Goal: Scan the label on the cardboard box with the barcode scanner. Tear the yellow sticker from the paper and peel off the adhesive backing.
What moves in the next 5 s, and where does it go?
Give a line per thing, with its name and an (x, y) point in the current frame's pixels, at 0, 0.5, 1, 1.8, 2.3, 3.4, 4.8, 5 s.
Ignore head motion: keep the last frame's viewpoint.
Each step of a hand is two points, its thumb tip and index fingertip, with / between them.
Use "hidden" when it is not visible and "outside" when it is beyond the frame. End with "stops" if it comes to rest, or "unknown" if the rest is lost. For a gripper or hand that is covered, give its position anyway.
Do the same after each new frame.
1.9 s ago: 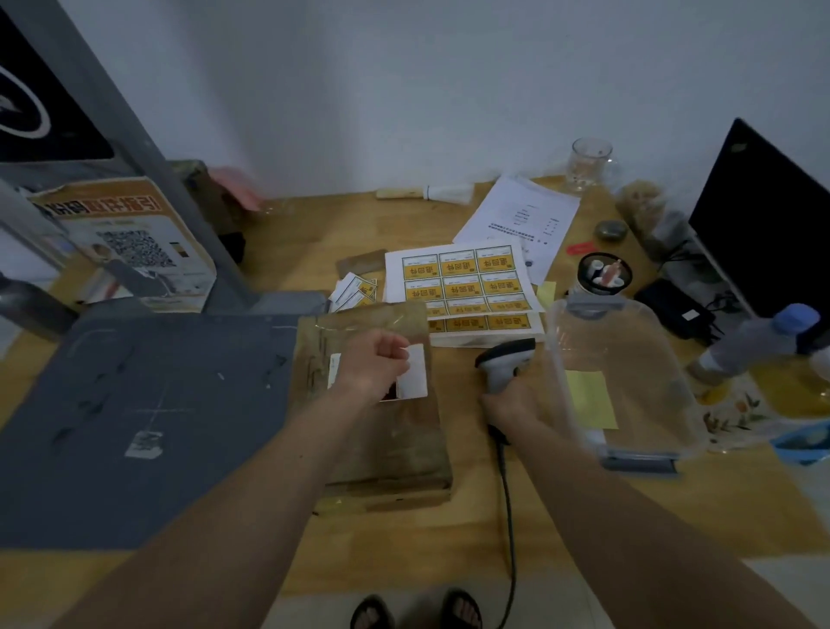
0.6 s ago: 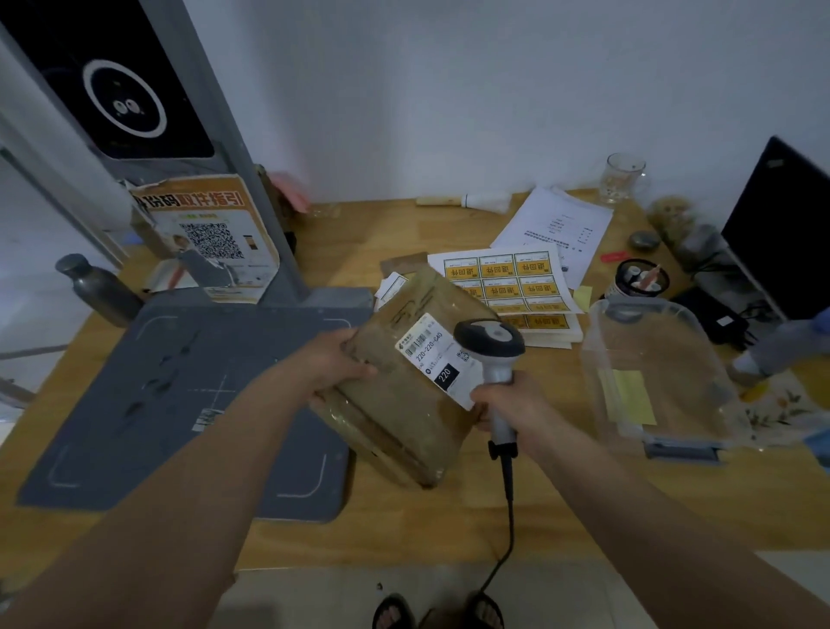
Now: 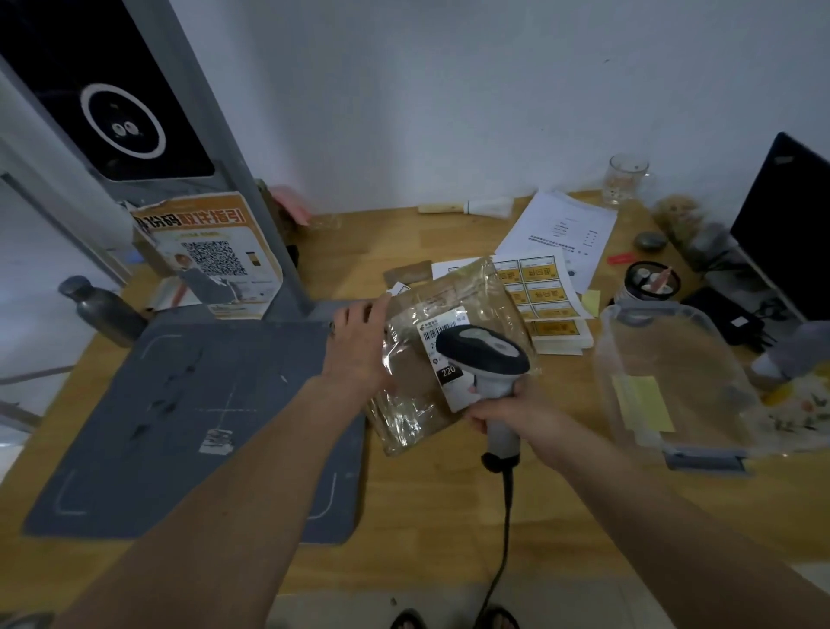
taped cardboard box: (438, 353) (441, 347) (440, 346) (433, 346) (454, 372) (434, 397) (446, 408) (446, 408)
handheld barcode scanner: (492, 376) (518, 371) (522, 370) (547, 376) (587, 392) (550, 387) (523, 408) (523, 408)
left hand: (400, 388)/(383, 293) (395, 378)/(379, 284) (394, 378)/(378, 282) (395, 382)/(376, 284) (438, 384)/(425, 297) (418, 380)/(402, 354) (369, 296)/(383, 285) (345, 296)/(363, 283)
right hand: (467, 421)/(470, 407) (490, 374)/(501, 393) (493, 372)/(507, 392) (511, 378)/(532, 407) (560, 400)/(564, 393) (530, 397)/(553, 388) (445, 285)/(439, 283) (418, 281)/(419, 271)

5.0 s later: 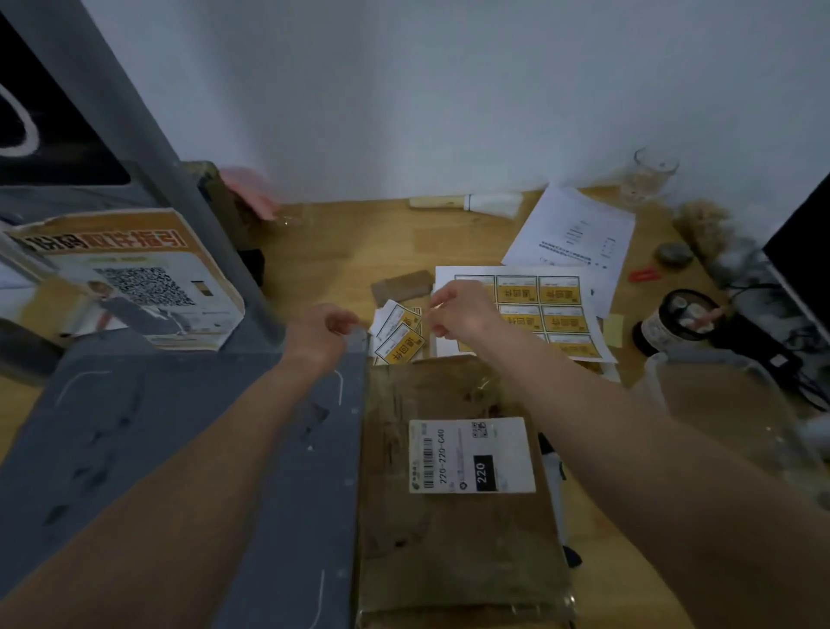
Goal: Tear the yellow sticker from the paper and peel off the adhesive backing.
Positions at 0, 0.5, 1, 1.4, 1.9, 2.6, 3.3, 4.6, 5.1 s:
yellow printed sticker: (399, 341) (394, 345) (397, 346) (395, 345) (398, 350) (414, 315) (496, 412) (468, 421) (438, 478)
left hand: (330, 342)/(353, 322) (342, 344)/(349, 329) (348, 348)/(348, 340) (346, 352)/(345, 346) (346, 356)/(346, 349) (385, 328)/(382, 325) (478, 427)/(466, 410) (437, 440)/(429, 405) (423, 428)/(439, 410)
right hand: (427, 325)/(428, 313) (396, 335)/(405, 340) (408, 347)/(411, 317) (395, 357)/(394, 299) (405, 332)/(401, 326) (432, 319)/(458, 317) (531, 428)/(534, 409) (506, 401)/(518, 410) (416, 441)/(445, 426)

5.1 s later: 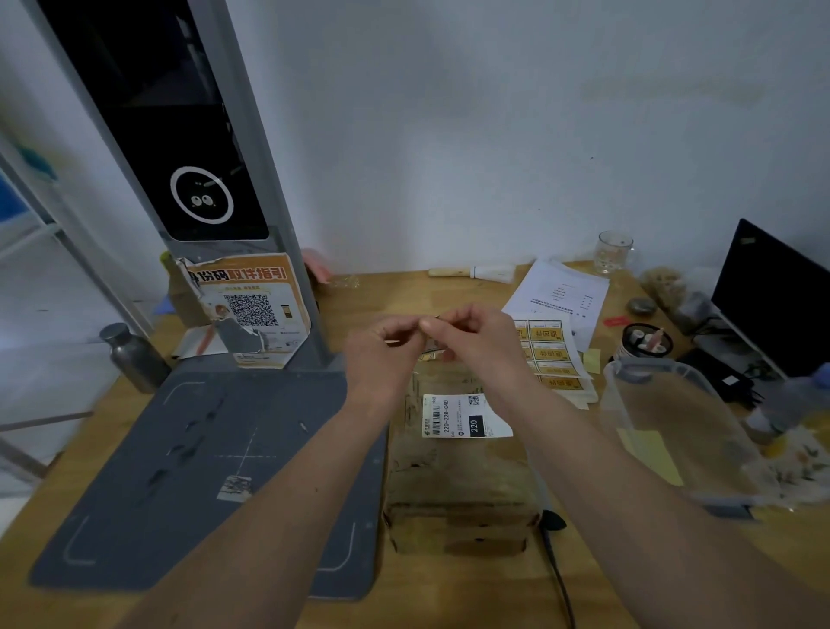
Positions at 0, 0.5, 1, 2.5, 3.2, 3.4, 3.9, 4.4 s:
yellow printed sticker: (432, 340) (438, 313) (452, 325) (453, 330) (441, 335) (440, 336) (445, 345) (447, 351)
left hand: (426, 327)/(434, 315) (448, 338)/(447, 308) (448, 331)/(448, 308) (446, 334)/(456, 316) (451, 328)/(450, 328) (448, 330)/(449, 329) (448, 329)/(444, 324) (452, 327)/(456, 314)
right hand: (422, 325)/(437, 326) (450, 333)/(449, 319) (451, 330)/(456, 322) (454, 329)/(453, 328) (449, 330)/(444, 322) (450, 332)/(444, 323) (453, 328)/(447, 328) (454, 329)/(453, 334)

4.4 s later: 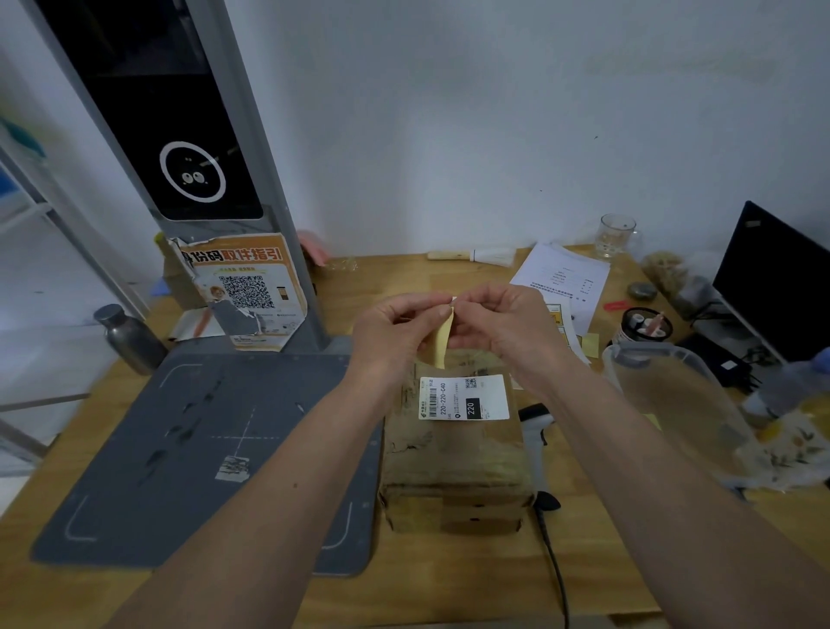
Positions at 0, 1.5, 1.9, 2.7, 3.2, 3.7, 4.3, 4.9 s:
yellow printed sticker: (444, 332) (427, 321) (430, 325) (438, 325) (447, 343) (446, 348) (433, 321) (455, 304)
left hand: (449, 308)/(453, 295) (432, 326)/(444, 293) (441, 331)/(453, 289) (456, 327)/(462, 290) (458, 326)/(463, 290) (451, 330)/(454, 298) (426, 314)/(405, 290) (463, 339)/(464, 321)
right hand: (451, 310)/(449, 315) (446, 308)/(444, 312) (453, 302)/(449, 312) (455, 311)/(461, 303) (454, 310)/(458, 304) (451, 316)/(454, 316) (456, 321)/(457, 323) (470, 312)/(477, 316)

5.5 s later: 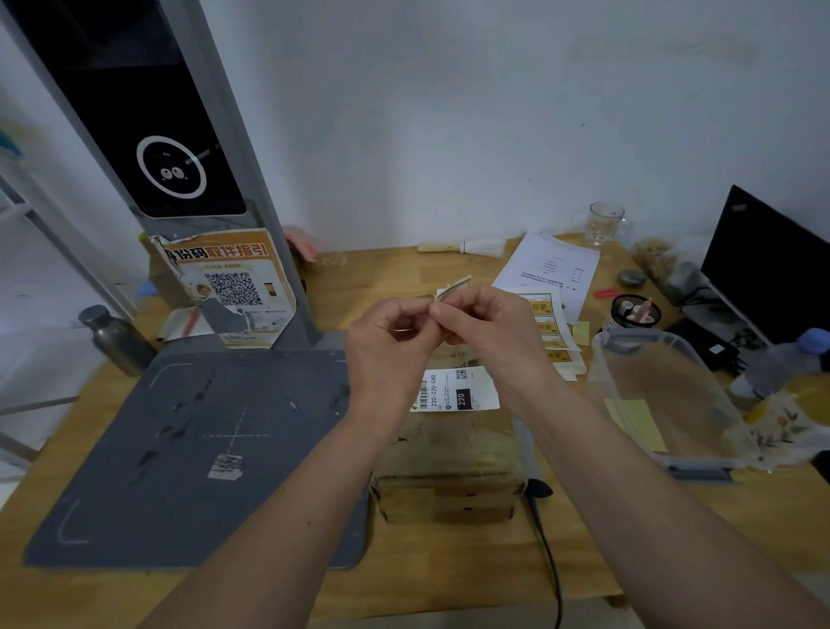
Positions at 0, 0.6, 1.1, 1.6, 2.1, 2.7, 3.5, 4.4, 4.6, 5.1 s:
yellow printed sticker: (451, 291) (447, 299) (452, 301) (439, 300) (432, 309) (434, 314) (435, 317) (445, 332) (444, 330) (430, 329)
pale yellow backing paper: hidden hidden hidden hidden (422, 318) (419, 315) (409, 314) (398, 325) (393, 324) (383, 326)
left hand: (439, 314)/(440, 303) (447, 315)/(445, 293) (437, 306)/(444, 307) (426, 307)/(435, 315) (410, 305)/(424, 314) (406, 311)/(413, 321) (392, 311)/(398, 321) (374, 316)/(381, 336) (363, 317)/(368, 337) (346, 321)/(347, 341)
right hand: (433, 313)/(436, 312) (443, 305)/(438, 310) (441, 311)/(437, 316) (435, 314)/(432, 318) (438, 318)/(434, 322) (446, 322)/(443, 327) (452, 321)/(451, 329) (471, 327)/(467, 332) (472, 326)/(468, 333) (459, 328)/(456, 334)

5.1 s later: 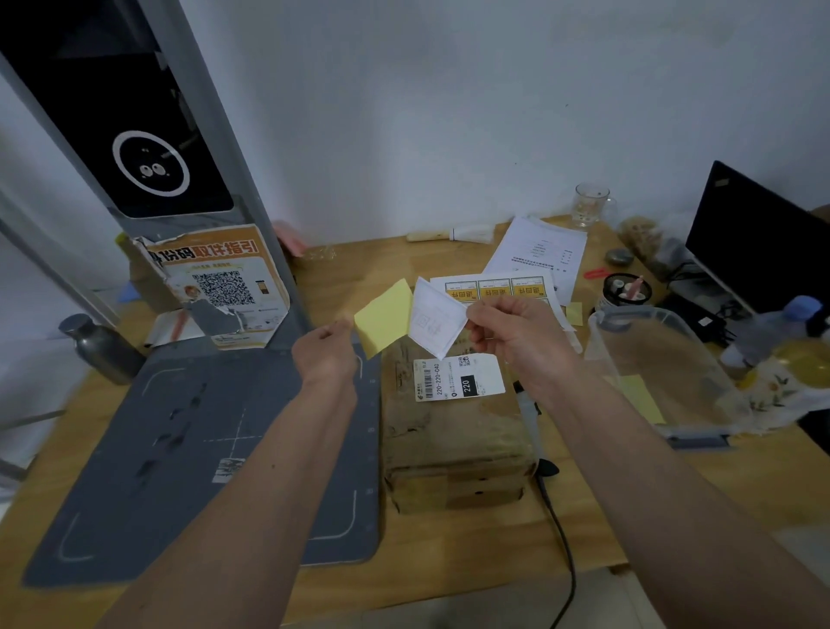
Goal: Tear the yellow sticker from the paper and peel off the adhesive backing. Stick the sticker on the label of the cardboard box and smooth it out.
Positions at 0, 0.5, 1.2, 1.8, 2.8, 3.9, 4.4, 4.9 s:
yellow printed sticker: (437, 318) (434, 311) (600, 273) (711, 322) (479, 337) (421, 336) (411, 357) (411, 331)
pale yellow backing paper: (383, 318) (371, 322) (553, 353) (630, 399) stops
left hand: (349, 314)/(352, 335) (334, 323)/(338, 342) (569, 333)/(562, 339) (656, 356)/(654, 360) (486, 365)/(466, 354) (397, 335)/(396, 335) (398, 341)/(402, 337) (403, 342)/(369, 318)
right hand: (465, 315)/(464, 321) (465, 305)/(465, 310) (619, 272)/(624, 279) (723, 314)/(726, 316) (492, 335)/(494, 344) (447, 295)/(464, 312) (419, 349)/(408, 330) (426, 320)/(428, 323)

